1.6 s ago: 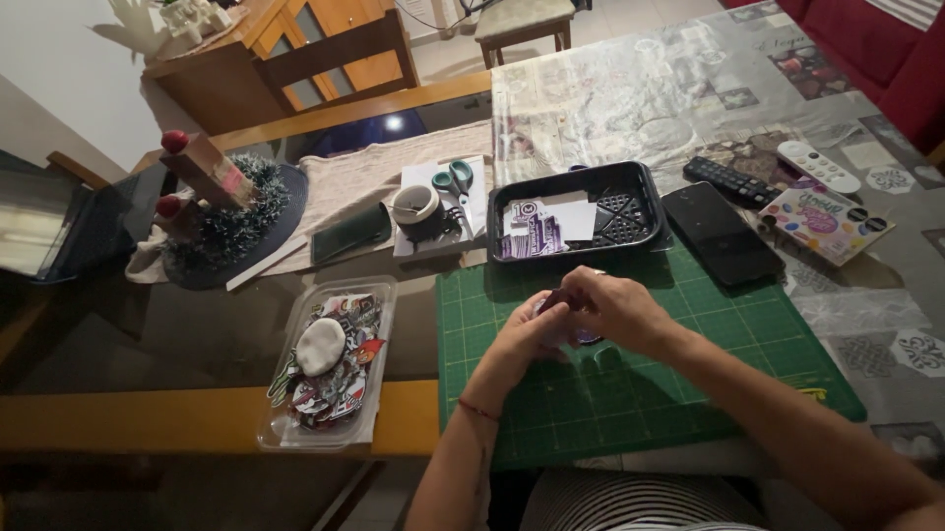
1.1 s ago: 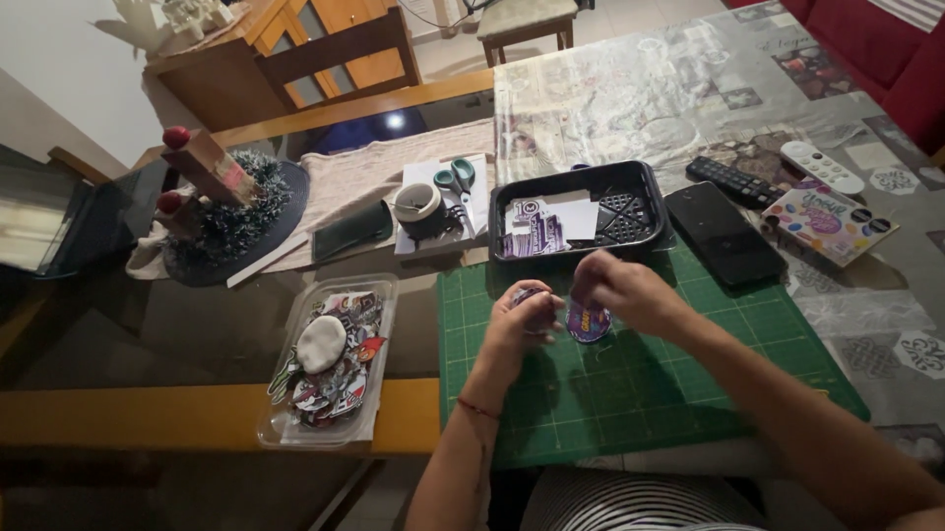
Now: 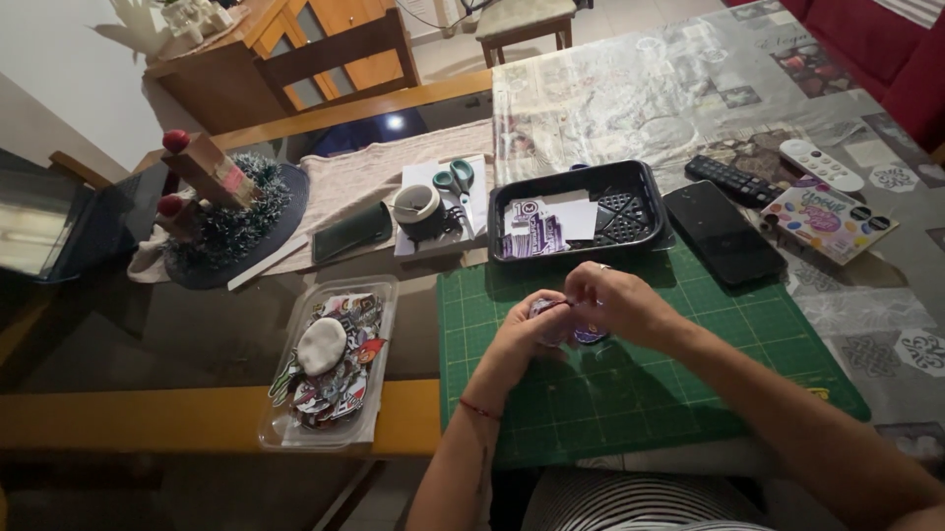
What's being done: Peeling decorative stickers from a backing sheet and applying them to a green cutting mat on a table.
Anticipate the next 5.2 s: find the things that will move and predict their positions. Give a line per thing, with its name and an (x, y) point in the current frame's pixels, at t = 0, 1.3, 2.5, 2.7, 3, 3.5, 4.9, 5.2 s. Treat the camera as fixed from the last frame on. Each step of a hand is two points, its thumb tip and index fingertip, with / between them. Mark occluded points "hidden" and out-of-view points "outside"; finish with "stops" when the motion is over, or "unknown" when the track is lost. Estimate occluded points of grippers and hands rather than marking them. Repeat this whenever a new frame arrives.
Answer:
left hand: (571, 305)/(569, 298) (553, 293)/(549, 290) (553, 295)/(550, 290) (551, 295)/(548, 290) (559, 300)/(555, 295) (577, 317)/(574, 304) (554, 300)/(548, 288) (560, 304)/(554, 292)
right hand: (567, 315)/(568, 297) (591, 316)/(584, 304) (591, 292)/(579, 296) (583, 319)/(575, 314) (574, 301)/(568, 292) (567, 308)/(566, 302) (585, 312)/(585, 306) (579, 308)/(586, 290)

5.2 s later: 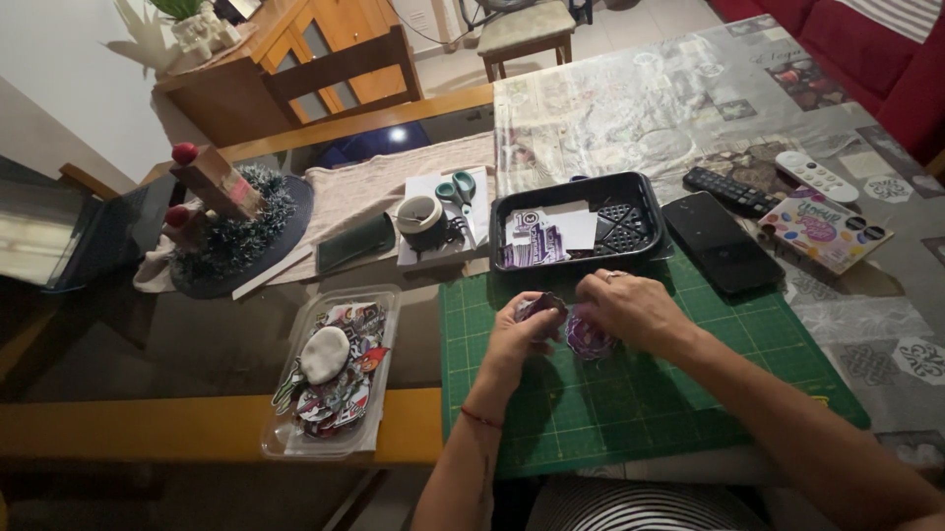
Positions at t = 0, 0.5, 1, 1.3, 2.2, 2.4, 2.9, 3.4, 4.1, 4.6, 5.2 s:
round purple sticker: hidden hidden (562, 308) (585, 308) (595, 341) (595, 341) (595, 341) (595, 341) hidden hidden hidden
round purple sticker: hidden hidden hidden hidden hidden hidden (562, 314) (584, 296) (593, 344) stops
round purple sticker: hidden hidden hidden hidden hidden hidden hidden hidden hidden (564, 312) (588, 308)
left hand: (559, 313)/(552, 301) (574, 328)/(570, 310) (565, 320)/(560, 307) (548, 302)/(545, 298) (571, 322)/(567, 307) (577, 326)/(572, 313) (574, 326)/(569, 311) (561, 308)/(558, 303) (554, 312)/(557, 303) (572, 322)/(571, 303) (549, 309)/(547, 294)
right hand: (578, 317)/(585, 299) (569, 318)/(569, 311) (572, 313)/(569, 305) (584, 307)/(574, 300) (569, 316)/(569, 305) (571, 322)/(570, 312) (574, 315)/(570, 312) (591, 290)/(576, 286) (567, 321)/(567, 298) (567, 330)/(569, 301) (591, 309)/(578, 305)

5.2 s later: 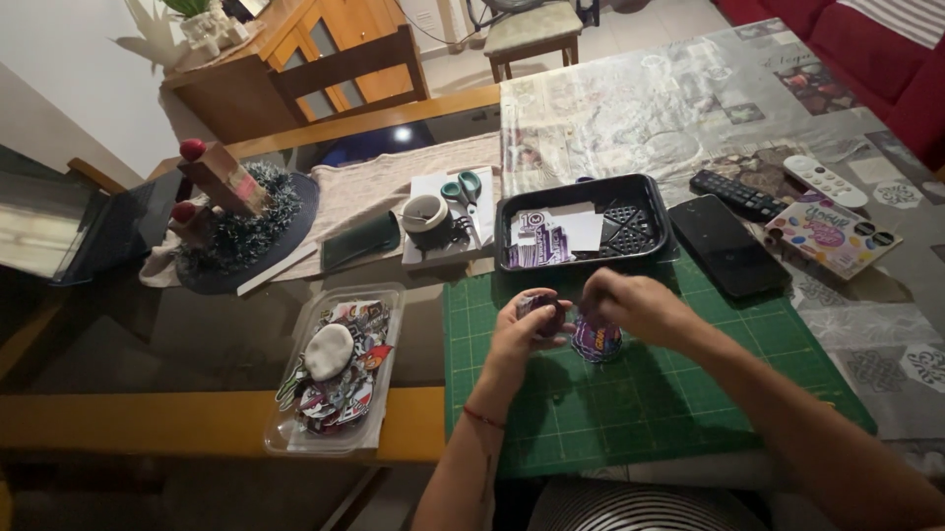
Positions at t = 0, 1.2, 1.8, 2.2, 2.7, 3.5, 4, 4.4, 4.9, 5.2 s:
stack of purple stickers: (537, 308) (549, 321) (531, 311) (532, 311) (535, 312) (550, 317) (545, 314) (547, 315) (553, 323) (550, 322)
round purple sticker: (592, 308) (598, 344) hidden hidden hidden hidden hidden hidden hidden hidden
round purple sticker: hidden (567, 315) (594, 321) (588, 332) (589, 328) (605, 340) (605, 340) hidden hidden hidden
round purple sticker: hidden hidden hidden hidden hidden (569, 313) (588, 301) (596, 327) (604, 343) (604, 343)
left hand: (553, 308)/(552, 294) (582, 326)/(574, 312) (557, 307)/(553, 300) (557, 307)/(553, 300) (561, 309)/(557, 303) (572, 331)/(577, 304) (564, 315)/(567, 302) (567, 315)/(566, 304) (584, 334)/(580, 317) (583, 328)/(578, 317)
right hand: (595, 309)/(582, 306) (578, 314)/(574, 309) (597, 313)/(586, 308) (578, 345)/(581, 319) (581, 341)/(583, 317) (573, 324)/(572, 298) (596, 292)/(584, 289) (601, 321)/(596, 308) (574, 322)/(577, 317) (578, 317)/(575, 313)

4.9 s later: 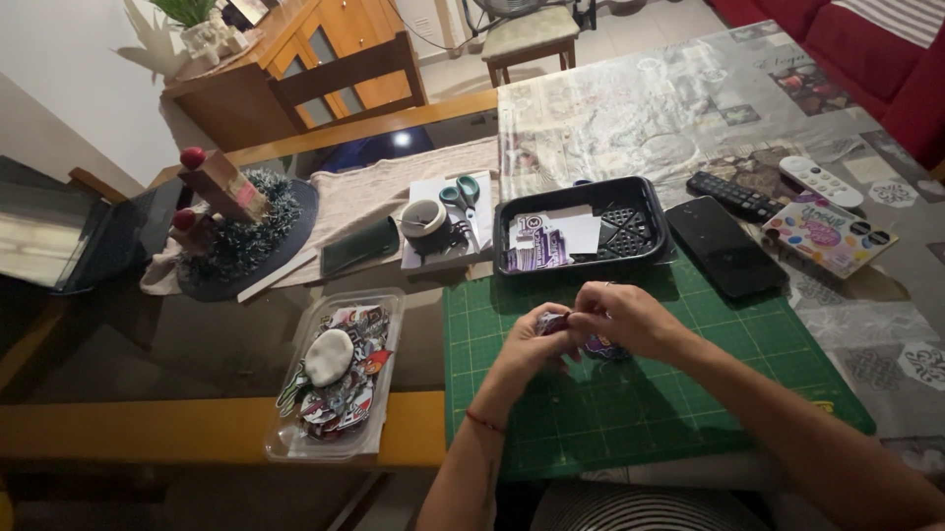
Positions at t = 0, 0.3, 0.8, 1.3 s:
round purple sticker: hidden (563, 316) (594, 327) (596, 334)
left hand: (582, 333)/(578, 317) (580, 328)/(576, 317) (559, 310)/(557, 304) (568, 318)/(568, 314)
right hand: (572, 322)/(575, 318) (576, 317)/(573, 314) (597, 323)/(589, 317) (570, 325)/(567, 304)

